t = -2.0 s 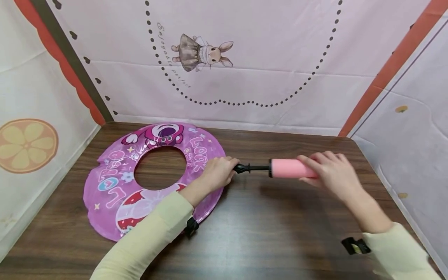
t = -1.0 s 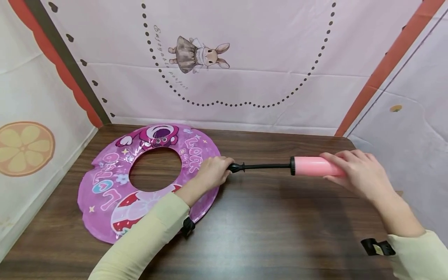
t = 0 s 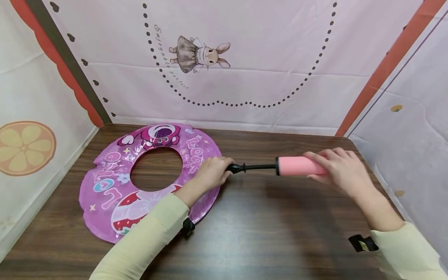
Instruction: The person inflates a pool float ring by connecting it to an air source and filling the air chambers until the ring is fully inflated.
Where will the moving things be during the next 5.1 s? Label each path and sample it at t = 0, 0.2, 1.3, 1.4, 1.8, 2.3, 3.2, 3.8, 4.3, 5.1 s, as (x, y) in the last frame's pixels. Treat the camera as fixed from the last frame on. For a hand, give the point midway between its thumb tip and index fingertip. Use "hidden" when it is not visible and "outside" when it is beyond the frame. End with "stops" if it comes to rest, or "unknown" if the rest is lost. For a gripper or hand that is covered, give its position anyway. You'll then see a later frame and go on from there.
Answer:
pink hand air pump: (287, 166) (301, 165) (296, 165) (301, 165) (266, 166) (276, 166) (263, 167) (301, 167) (264, 167) (298, 165)
right hand: (305, 166) (322, 166) (314, 166) (318, 166) (277, 166) (291, 166) (272, 166) (321, 169) (274, 167) (312, 167)

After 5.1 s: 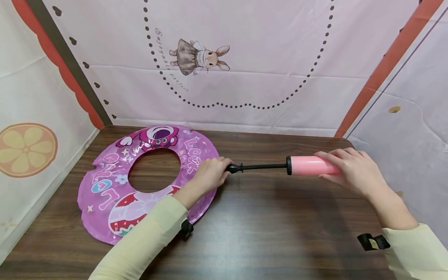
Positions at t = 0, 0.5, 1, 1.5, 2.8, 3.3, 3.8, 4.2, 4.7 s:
pink hand air pump: (297, 166) (264, 167) (276, 168) (277, 168) (272, 169) (262, 168) (296, 163) (262, 165) (274, 165)
right hand: (311, 168) (273, 168) (290, 168) (291, 169) (284, 169) (273, 168) (312, 165) (272, 164) (290, 165)

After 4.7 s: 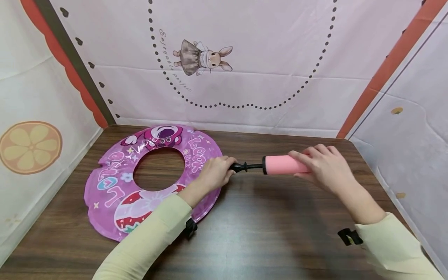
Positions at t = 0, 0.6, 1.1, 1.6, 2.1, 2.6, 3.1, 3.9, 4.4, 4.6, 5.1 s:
pink hand air pump: (276, 165) (267, 163) (267, 165) (285, 164) (263, 166) (295, 162) (263, 163) (299, 163) (263, 164) (260, 165) (294, 163)
right hand: (292, 165) (279, 163) (280, 166) (300, 163) (272, 166) (308, 164) (273, 163) (319, 164) (273, 165) (270, 166) (309, 164)

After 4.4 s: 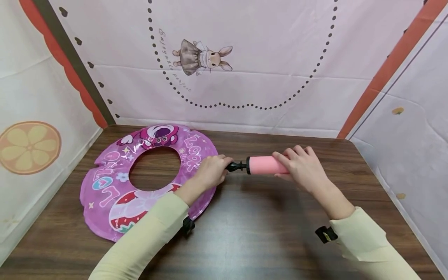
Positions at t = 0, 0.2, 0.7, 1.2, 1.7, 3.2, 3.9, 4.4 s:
pink hand air pump: (262, 165) (260, 165) (294, 163) (263, 166) (271, 166) (299, 162) (259, 165) (295, 162)
right hand: (273, 165) (270, 166) (309, 165) (273, 166) (284, 166) (317, 164) (269, 166) (311, 162)

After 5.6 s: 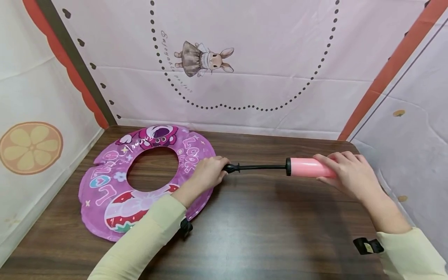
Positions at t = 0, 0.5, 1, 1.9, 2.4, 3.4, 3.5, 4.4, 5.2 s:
pink hand air pump: (295, 166) (261, 168) (280, 169) (262, 169) (298, 165) (286, 167) (296, 165) (272, 169) (259, 168)
right hand: (309, 169) (269, 167) (296, 170) (271, 170) (311, 167) (301, 168) (311, 168) (284, 169) (269, 167)

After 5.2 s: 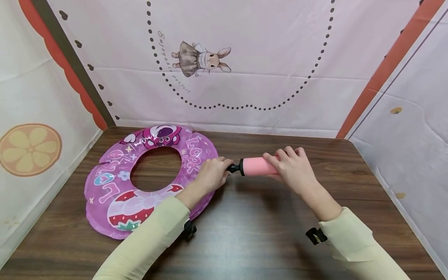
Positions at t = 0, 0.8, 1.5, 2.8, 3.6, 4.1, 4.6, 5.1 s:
pink hand air pump: (257, 166) (290, 162) (262, 162) (267, 165) (259, 164) (271, 164) (276, 164) (258, 164)
right hand: (266, 166) (302, 163) (272, 162) (279, 165) (268, 163) (284, 164) (288, 164) (267, 164)

